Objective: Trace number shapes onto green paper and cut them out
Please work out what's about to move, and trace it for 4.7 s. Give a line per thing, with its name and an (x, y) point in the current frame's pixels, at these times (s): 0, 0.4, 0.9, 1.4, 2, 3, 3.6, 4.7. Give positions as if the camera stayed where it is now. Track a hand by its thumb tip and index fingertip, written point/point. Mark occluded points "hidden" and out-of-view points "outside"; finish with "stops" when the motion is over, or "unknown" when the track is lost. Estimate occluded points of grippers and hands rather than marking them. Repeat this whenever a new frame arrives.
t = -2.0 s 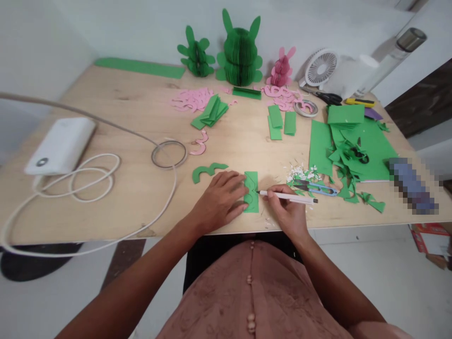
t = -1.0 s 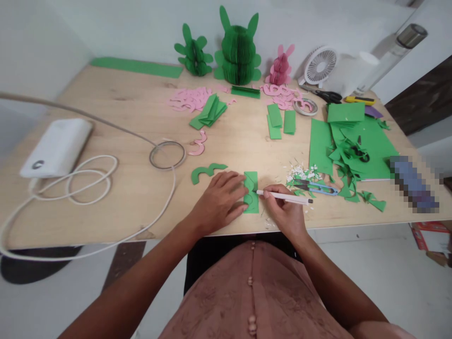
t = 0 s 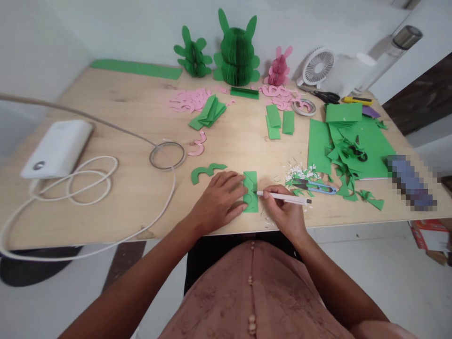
white pen with black tip: (283, 197) (284, 199) (284, 200) (285, 203) (286, 206) (287, 209) (289, 212) (270, 227)
right hand: (265, 194)/(262, 197) (266, 195)/(263, 199) (266, 197)/(263, 200) (267, 198)/(265, 201) (268, 202)/(266, 204) (269, 205)/(266, 208) (271, 206)/(268, 208) (260, 215)/(251, 205)

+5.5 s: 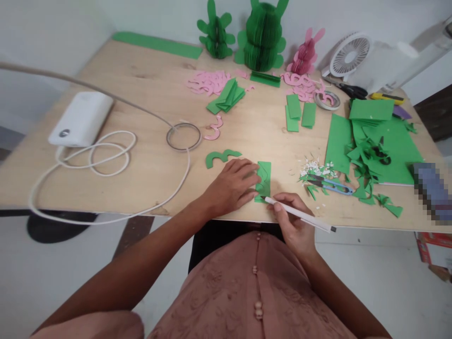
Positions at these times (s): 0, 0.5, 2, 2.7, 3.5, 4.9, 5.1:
white pen with black tip: (298, 214) (289, 214) (289, 215) (288, 215) (290, 216) (296, 217) (288, 221)
right hand: (274, 204)/(273, 201) (268, 205)/(266, 207) (269, 205)/(265, 207) (269, 205)/(266, 207) (270, 206)/(267, 208) (277, 207)/(271, 202) (273, 207)/(265, 195)

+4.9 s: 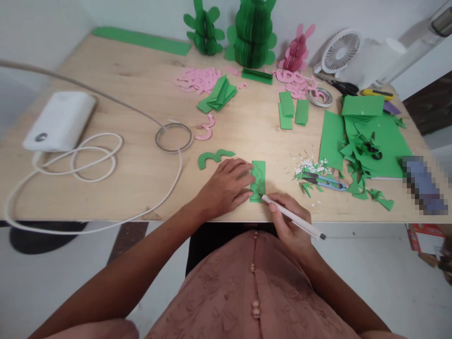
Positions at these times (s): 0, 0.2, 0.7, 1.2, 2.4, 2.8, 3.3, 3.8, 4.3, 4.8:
white pen with black tip: (292, 216) (283, 220) (280, 221) (286, 214) stops
right hand: (272, 206)/(267, 201) (268, 207)/(260, 195) (267, 206)/(259, 196) (266, 205)/(264, 207) stops

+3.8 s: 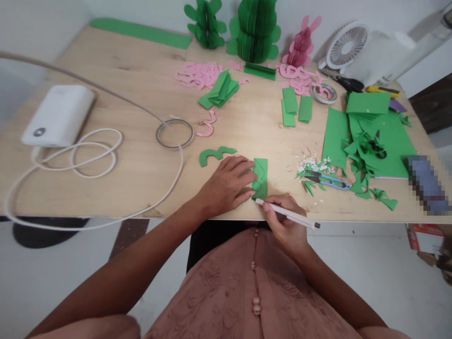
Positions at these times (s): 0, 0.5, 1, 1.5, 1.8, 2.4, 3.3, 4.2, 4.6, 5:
white pen with black tip: (286, 213) (287, 213) (287, 213) (287, 213) (288, 213) (290, 213) (295, 211) (299, 210) stops
right hand: (266, 203)/(263, 205) (268, 203)/(264, 205) (267, 203)/(264, 206) (267, 204)/(264, 205) (269, 203)/(266, 206) (271, 203)/(268, 206) (275, 202)/(272, 205) (278, 200)/(275, 203) (279, 199)/(277, 202) (281, 197)/(278, 201)

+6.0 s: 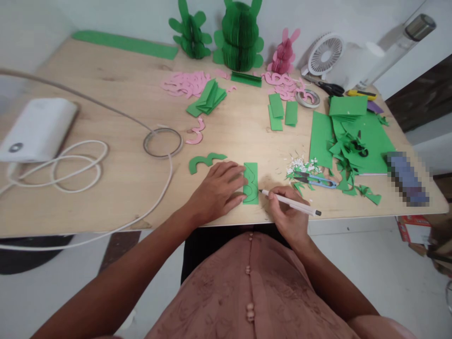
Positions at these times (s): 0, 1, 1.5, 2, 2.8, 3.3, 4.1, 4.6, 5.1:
white pen with black tip: (290, 202) (267, 216) (267, 217) (267, 217) (278, 219) (272, 192) (265, 194) stops
right hand: (272, 194)/(269, 198) (260, 206)/(252, 194) (259, 207)/(252, 196) (259, 206)/(253, 196) (269, 205)/(263, 194) (260, 184)/(252, 169) stops

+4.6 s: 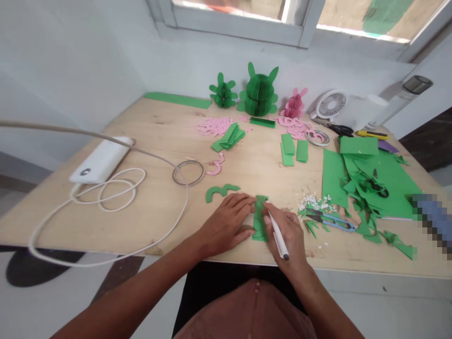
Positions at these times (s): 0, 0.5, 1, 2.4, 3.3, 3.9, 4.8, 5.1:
white pen with black tip: (276, 231) (276, 230) (277, 230) (290, 219) stops
right hand: (267, 218)/(261, 205) (267, 218)/(261, 205) (267, 218)/(261, 205) (267, 213)/(265, 214) stops

